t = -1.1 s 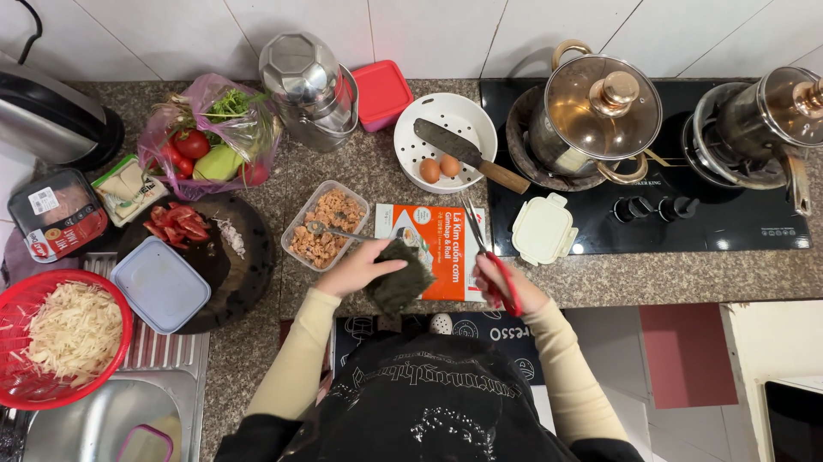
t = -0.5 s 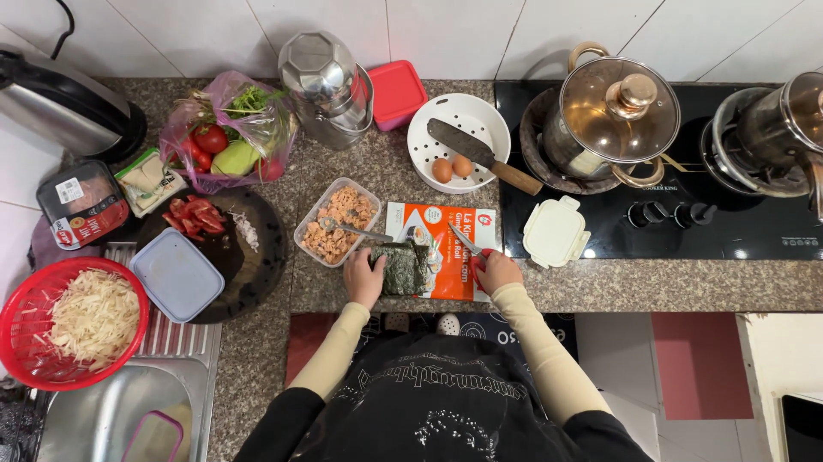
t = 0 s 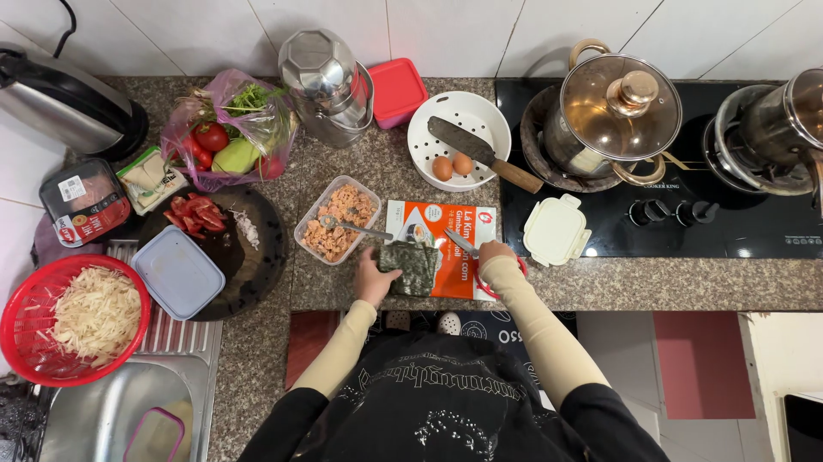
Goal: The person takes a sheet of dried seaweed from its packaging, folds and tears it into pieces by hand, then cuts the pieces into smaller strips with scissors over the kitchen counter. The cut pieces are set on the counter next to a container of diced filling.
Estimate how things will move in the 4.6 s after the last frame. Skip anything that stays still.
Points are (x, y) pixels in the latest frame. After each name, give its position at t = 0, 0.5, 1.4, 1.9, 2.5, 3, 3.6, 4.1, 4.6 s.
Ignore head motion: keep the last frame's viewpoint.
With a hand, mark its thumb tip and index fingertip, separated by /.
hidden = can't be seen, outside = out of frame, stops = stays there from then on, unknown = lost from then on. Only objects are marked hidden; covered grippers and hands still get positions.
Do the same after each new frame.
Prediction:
stack of dried seaweed sheets: (409, 268) (425, 258) (454, 252) (437, 265) (431, 264) (430, 260) (429, 257) (403, 265) (391, 282)
left hand: (400, 270)/(377, 250) (417, 266)/(415, 256) (422, 258)/(406, 228) (415, 279)/(428, 249) (418, 274)/(417, 258) (426, 267)/(418, 249) (425, 265)/(419, 251) (398, 274)/(393, 259) (386, 291)/(381, 276)
right hand: (486, 261)/(488, 259) (436, 275)/(446, 243) (478, 263)/(477, 257) (454, 266)/(459, 252) (443, 275)/(451, 248) (448, 268)/(454, 244) (453, 275)/(455, 249) (466, 288)/(474, 247) (485, 250)/(478, 227)

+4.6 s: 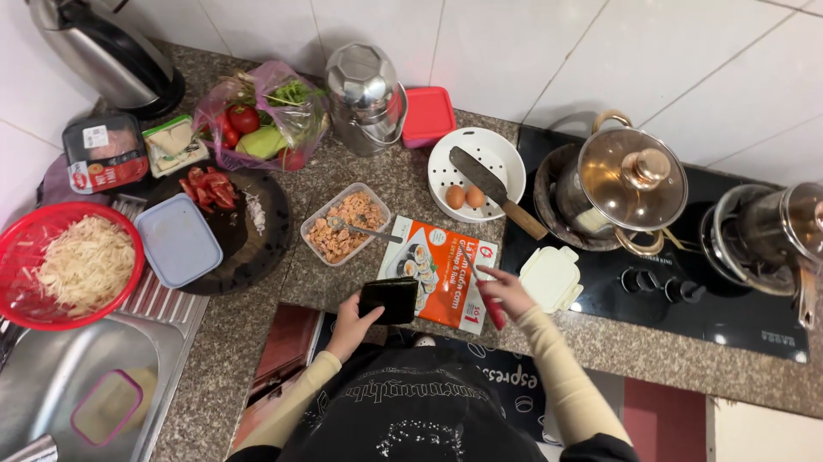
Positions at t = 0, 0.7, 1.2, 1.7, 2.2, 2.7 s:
red-handled scissors: (489, 295) (482, 165) (490, 183) stops
stack of dried seaweed sheets: (388, 300) (364, 290) (402, 280) (461, 278) (443, 275) (439, 273)
left hand: (382, 307)/(379, 292) (358, 299)/(353, 283) (395, 287)/(391, 269) (445, 287)/(440, 260) (426, 281)/(438, 282) (424, 280)/(438, 276)
right hand: (485, 289)/(483, 265) (479, 167)/(484, 151) (480, 227)/(479, 220) (459, 292)/(469, 282) (434, 300)/(446, 282) (434, 300)/(439, 285)

